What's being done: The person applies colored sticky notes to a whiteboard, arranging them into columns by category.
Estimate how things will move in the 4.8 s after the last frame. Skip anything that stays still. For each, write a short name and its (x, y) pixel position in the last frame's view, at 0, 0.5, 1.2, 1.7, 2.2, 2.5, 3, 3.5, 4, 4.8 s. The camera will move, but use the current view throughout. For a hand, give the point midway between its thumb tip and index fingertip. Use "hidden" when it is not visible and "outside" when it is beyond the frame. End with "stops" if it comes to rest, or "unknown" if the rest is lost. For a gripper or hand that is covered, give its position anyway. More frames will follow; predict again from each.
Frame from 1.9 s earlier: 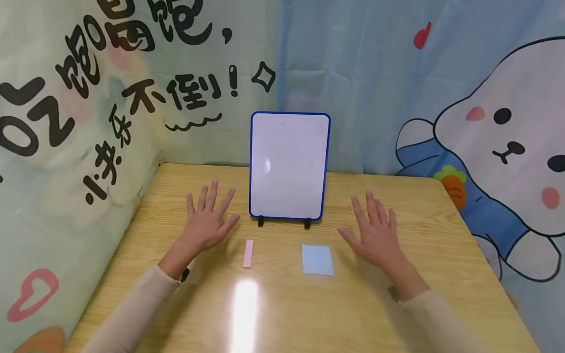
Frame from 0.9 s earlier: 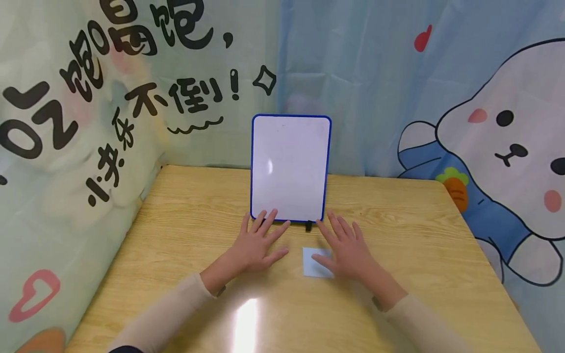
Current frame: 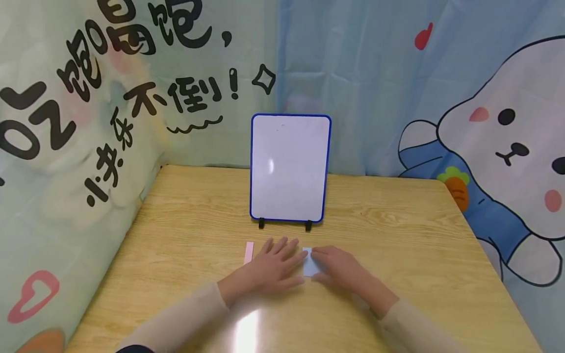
light blue square sticky note: (313, 262) (312, 258) (314, 252) (313, 249) (314, 250) (316, 246) (316, 244) (317, 241) (318, 239) (322, 235)
right hand: (328, 259) (333, 257) (336, 247) (335, 244) (335, 242) (339, 238) (338, 234) (340, 230) (341, 229) (348, 226)

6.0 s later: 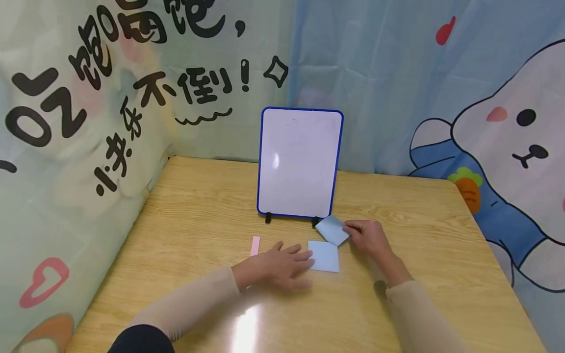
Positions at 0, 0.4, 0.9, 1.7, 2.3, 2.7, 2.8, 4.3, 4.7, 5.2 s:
light blue square sticky note: (333, 230) (334, 230) (335, 229) (336, 214) (323, 206) (315, 194) (313, 189) (293, 140) (287, 136) (281, 132)
right hand: (358, 222) (361, 221) (362, 221) (363, 212) (351, 202) (342, 191) (339, 187) (320, 140) (313, 137) (306, 134)

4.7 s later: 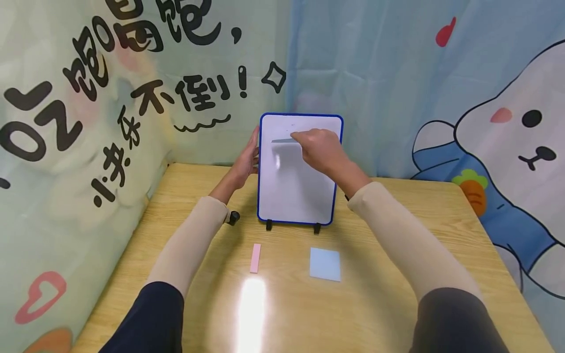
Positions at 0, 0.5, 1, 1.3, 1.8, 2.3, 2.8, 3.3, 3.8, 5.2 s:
light blue square sticky note: (286, 141) (280, 137) (276, 143) (275, 145) (277, 147) (277, 147) (278, 148) (273, 149) stops
right hand: (312, 141) (305, 138) (301, 150) (301, 155) (300, 157) (300, 156) (300, 157) (288, 155) (286, 152) (289, 156)

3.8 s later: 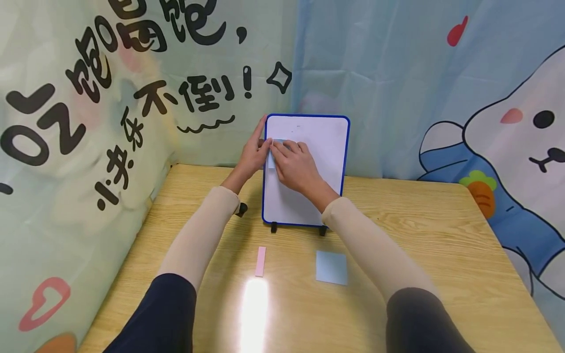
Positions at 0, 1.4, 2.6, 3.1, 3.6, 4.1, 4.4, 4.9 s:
left hand: (288, 130) (287, 130) (287, 131) (266, 143) (254, 179) unknown
right hand: (292, 154) (294, 158) (314, 160) (365, 166) (385, 190) (383, 207) (382, 210) (385, 213)

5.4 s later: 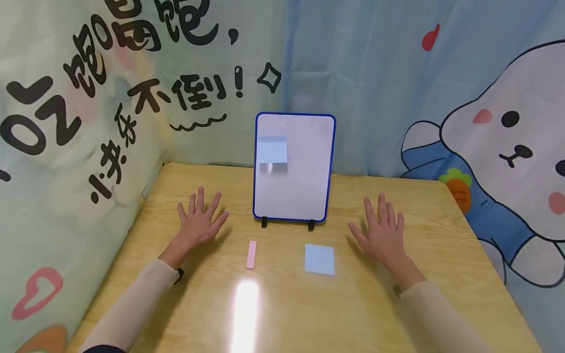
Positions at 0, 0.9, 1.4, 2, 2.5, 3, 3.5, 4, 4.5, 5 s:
right hand: (371, 209) (361, 211) (334, 236) (327, 252) (332, 256) (332, 256) (333, 257) (333, 255) (334, 253) (337, 251)

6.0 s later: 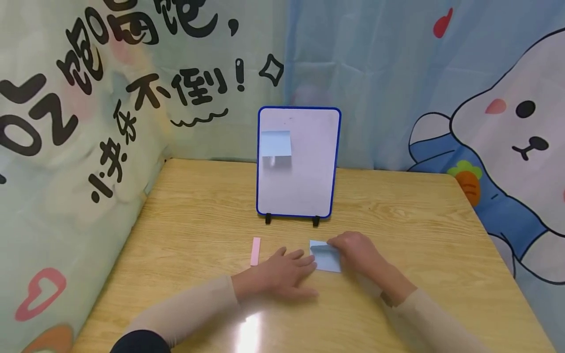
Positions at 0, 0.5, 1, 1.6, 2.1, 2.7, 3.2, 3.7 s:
light blue square sticky note: (321, 245) (323, 245) (325, 244) (326, 242) (327, 240) (328, 239) stops
right hand: (350, 241) (351, 238) (353, 235) (353, 233) (354, 230) stops

